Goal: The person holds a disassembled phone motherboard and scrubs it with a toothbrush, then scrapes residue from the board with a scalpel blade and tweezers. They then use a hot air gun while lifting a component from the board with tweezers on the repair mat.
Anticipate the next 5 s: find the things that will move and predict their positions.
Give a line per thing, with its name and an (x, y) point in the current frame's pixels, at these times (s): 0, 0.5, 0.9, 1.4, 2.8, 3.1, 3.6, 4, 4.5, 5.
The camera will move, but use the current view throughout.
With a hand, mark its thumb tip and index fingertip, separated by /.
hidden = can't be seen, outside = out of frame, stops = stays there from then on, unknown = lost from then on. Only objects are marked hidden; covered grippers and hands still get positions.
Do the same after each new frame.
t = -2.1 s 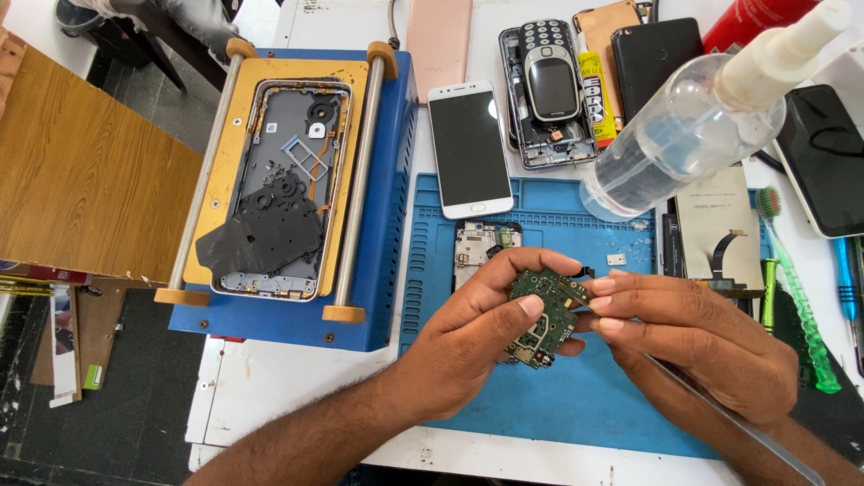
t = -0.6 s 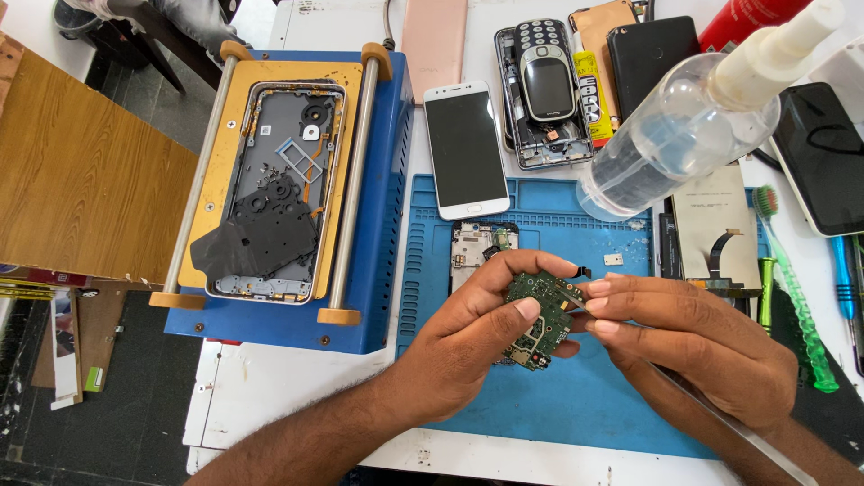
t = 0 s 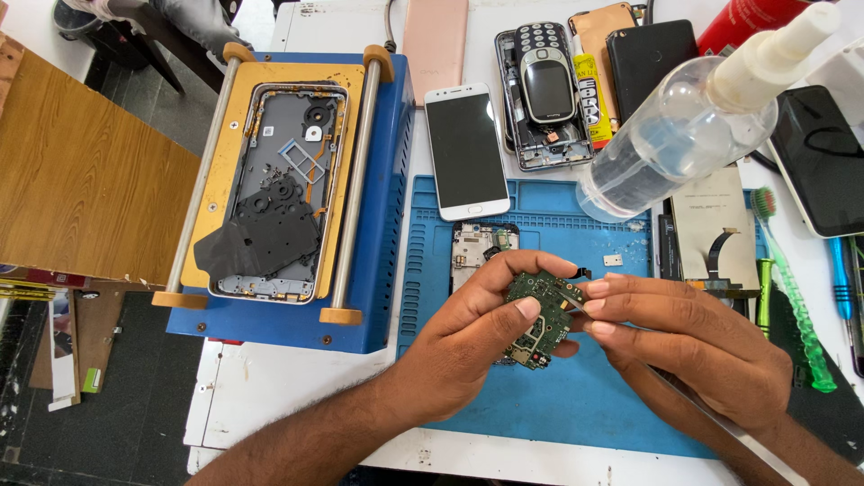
green phone motherboard: (541, 319) (541, 320) (541, 319) (542, 320) (543, 323) (536, 314) (539, 314) (539, 315) (538, 313) (529, 294)
metal scalpel: (699, 402) (699, 405) (698, 404) (697, 406) (699, 409) (701, 396) (684, 391) (679, 396) (679, 395) (703, 388)
left hand: (525, 300)/(562, 272) (527, 301)/(564, 272) (527, 303)/(563, 274) (528, 302)/(565, 273) (530, 305)/(564, 274) (523, 300)/(562, 270) (527, 302)/(566, 259) (526, 300)/(566, 260) (527, 299)/(567, 259) (481, 259)/(551, 213)
right hand: (595, 341)/(600, 325) (595, 342)/(605, 330) (595, 340)/(604, 326) (594, 336)/(603, 329) (595, 343)/(601, 331) (604, 335)/(613, 325) (591, 334)/(595, 308) (589, 345)/(586, 315) (588, 339)/(589, 311) (617, 356)/(619, 324)

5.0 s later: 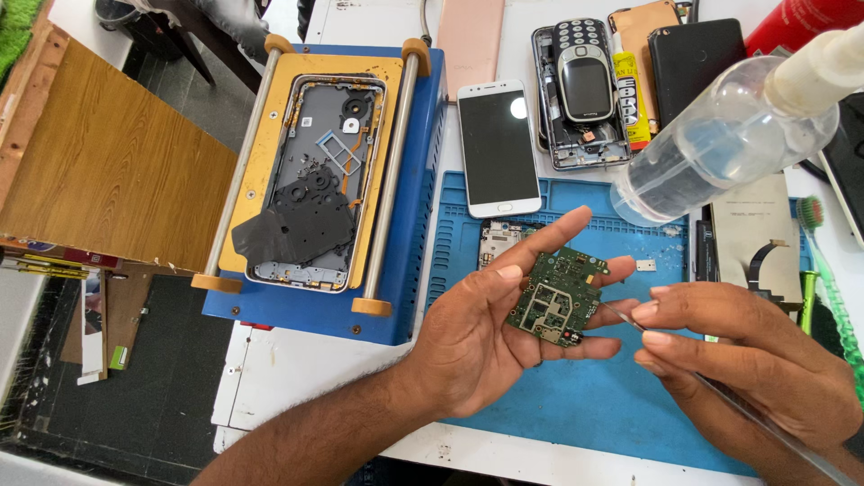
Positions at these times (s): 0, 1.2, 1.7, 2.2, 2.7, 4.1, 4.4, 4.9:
metal scalpel: (736, 401) (730, 411) (717, 412) (705, 409) (730, 396) (731, 410) stops
left hand: (512, 257)/(583, 214) (518, 265)/(578, 211) (522, 272)/(576, 211) (525, 281)/(581, 212) (550, 292)/(573, 207) stops
right hand: (644, 363)/(649, 330) (626, 395)/(639, 342) (623, 402)/(635, 355) (615, 387)/(626, 343) (635, 352)/(650, 325) (633, 369)/(636, 335) stops

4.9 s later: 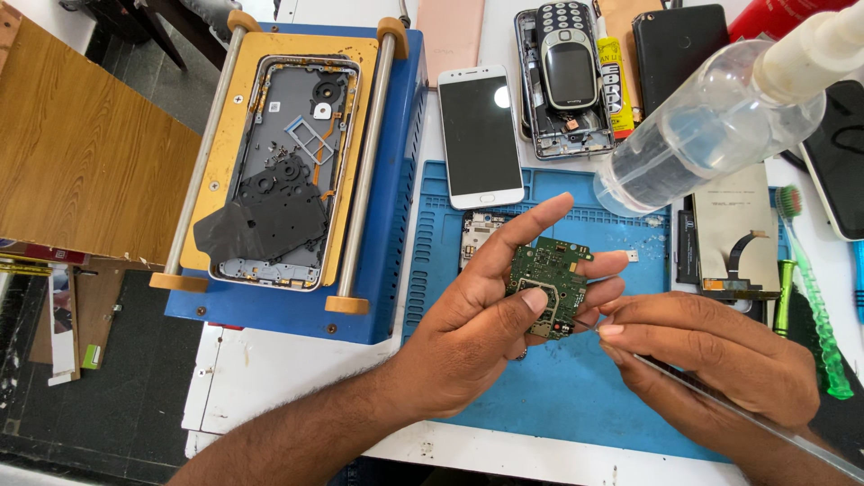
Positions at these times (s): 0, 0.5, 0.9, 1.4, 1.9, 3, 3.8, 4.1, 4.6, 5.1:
green phone motherboard: (548, 288) (551, 291) (553, 293) (550, 293) (549, 288) (522, 280) stops
metal scalpel: (713, 397) (721, 391) (721, 392) (718, 388) (731, 398) (627, 412) (641, 416) (638, 414) (646, 414) (682, 417)
left hand: (538, 292)/(562, 204) (536, 292)/(566, 204) (539, 295)/(568, 206) (538, 296)/(569, 208) (536, 291)/(565, 205) (525, 318)/(532, 225) (527, 312)/(535, 229) (526, 313)/(537, 227) (521, 317)/(539, 228) (532, 311)/(542, 219)
right hand: (615, 361)/(619, 325) (627, 355)/(630, 332) (624, 358)/(628, 333) (628, 356)/(632, 326) (630, 360)/(637, 334) (576, 359)/(583, 343) (578, 352)/(591, 345) (576, 348)/(597, 355) (570, 347)/(588, 340) (596, 342)/(612, 332)

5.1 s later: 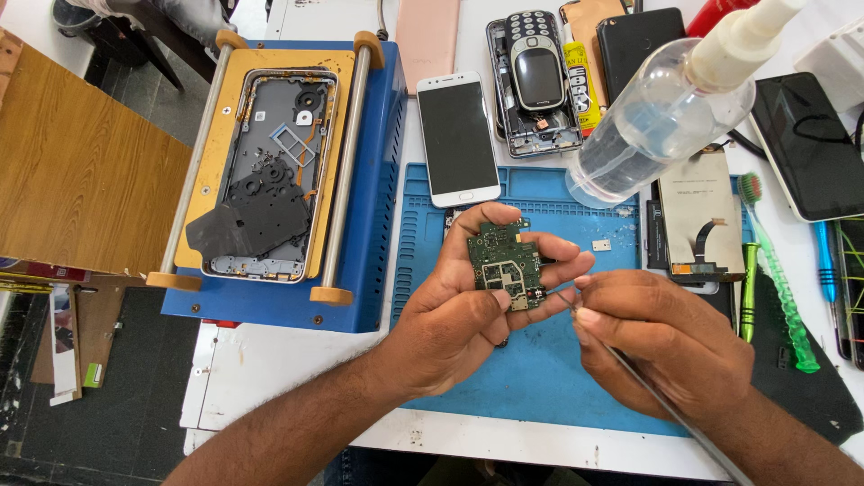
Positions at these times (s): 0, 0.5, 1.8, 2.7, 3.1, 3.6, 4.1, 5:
metal scalpel: (652, 389) (643, 396) (667, 386) (634, 393) (644, 392) (647, 389) (649, 387) (654, 385)
right hand: (573, 325)/(585, 313) (559, 331)/(567, 320) (589, 321)/(607, 303) (562, 338)/(571, 325) (570, 335)/(581, 319) (572, 326)/(584, 316) (572, 325)/(584, 313) (575, 330)/(590, 316)

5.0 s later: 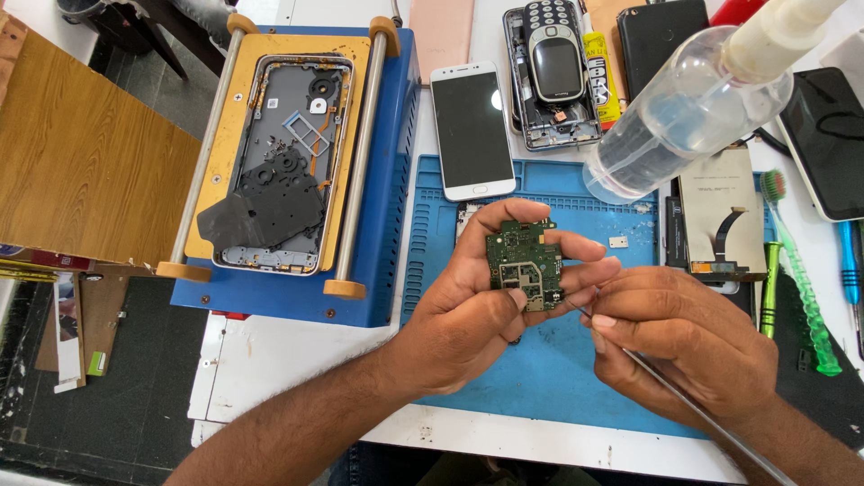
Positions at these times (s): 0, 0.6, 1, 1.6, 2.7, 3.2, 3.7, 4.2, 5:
green phone motherboard: (524, 265) (536, 264) (573, 278) (592, 262) (592, 270) (592, 272) (592, 273) (591, 271) (574, 350)
metal scalpel: (671, 386) (720, 381) (724, 328) (753, 315) (765, 325) (761, 326) (761, 327) (756, 324) (665, 304)
left hand: (526, 294)/(540, 212) (480, 230)/(568, 203) (575, 328)/(592, 236) (538, 273)/(562, 213) (525, 266)/(557, 215) (526, 269)/(561, 219) (528, 270)/(563, 219) (529, 269)/(558, 220) (544, 348)/(565, 322)
right hand: (589, 328)/(606, 315) (664, 327)/(660, 302) (640, 275)/(637, 245) (638, 271)/(644, 223) (658, 283)/(658, 232) (657, 287)/(654, 234) (657, 291)/(653, 237) (651, 280)/(647, 229) (585, 274)/(614, 259)

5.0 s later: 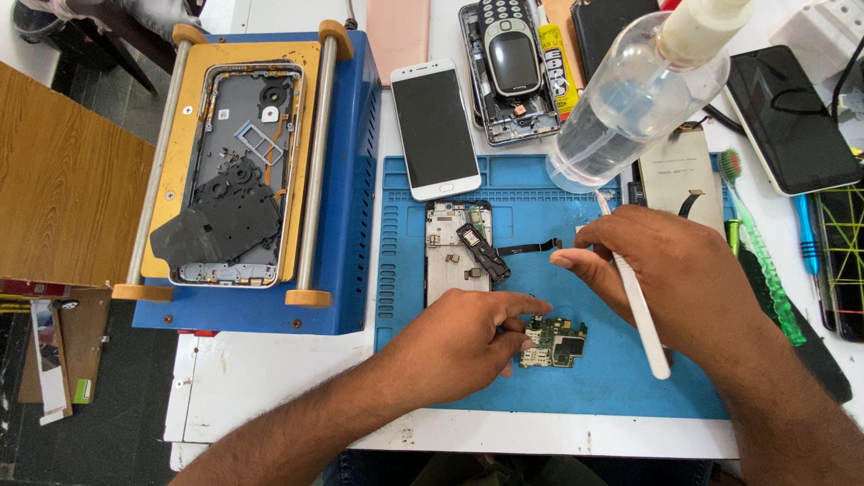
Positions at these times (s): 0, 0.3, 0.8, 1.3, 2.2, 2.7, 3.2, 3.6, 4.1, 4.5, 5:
metal scalpel: (635, 289) (602, 287) (565, 281) stops
metal tweezers: hidden hidden hidden (705, 267) (763, 257) (505, 321) (502, 318) (506, 316) (526, 414) (558, 465) outside
black hot air gun: hidden hidden hidden hidden hidden outside outside outside (683, 411) outside outside
left hand: (525, 341)/(545, 314) (529, 322)/(528, 305) (511, 293)/(515, 276) (510, 292)/(516, 277) (525, 307)/(532, 291) (513, 333)/(516, 347) (504, 319)/(509, 332) (512, 312)/(515, 332) (557, 417)/(577, 384) outside/(627, 437) outside
right hand: (559, 265)/(587, 248) (588, 263)/(599, 243) (593, 244)/(594, 221) (741, 248)/(744, 236) (742, 313)/(756, 296) (688, 408)/(712, 389) outside outside outside/(759, 415) outside/(718, 478) outside/(702, 440)

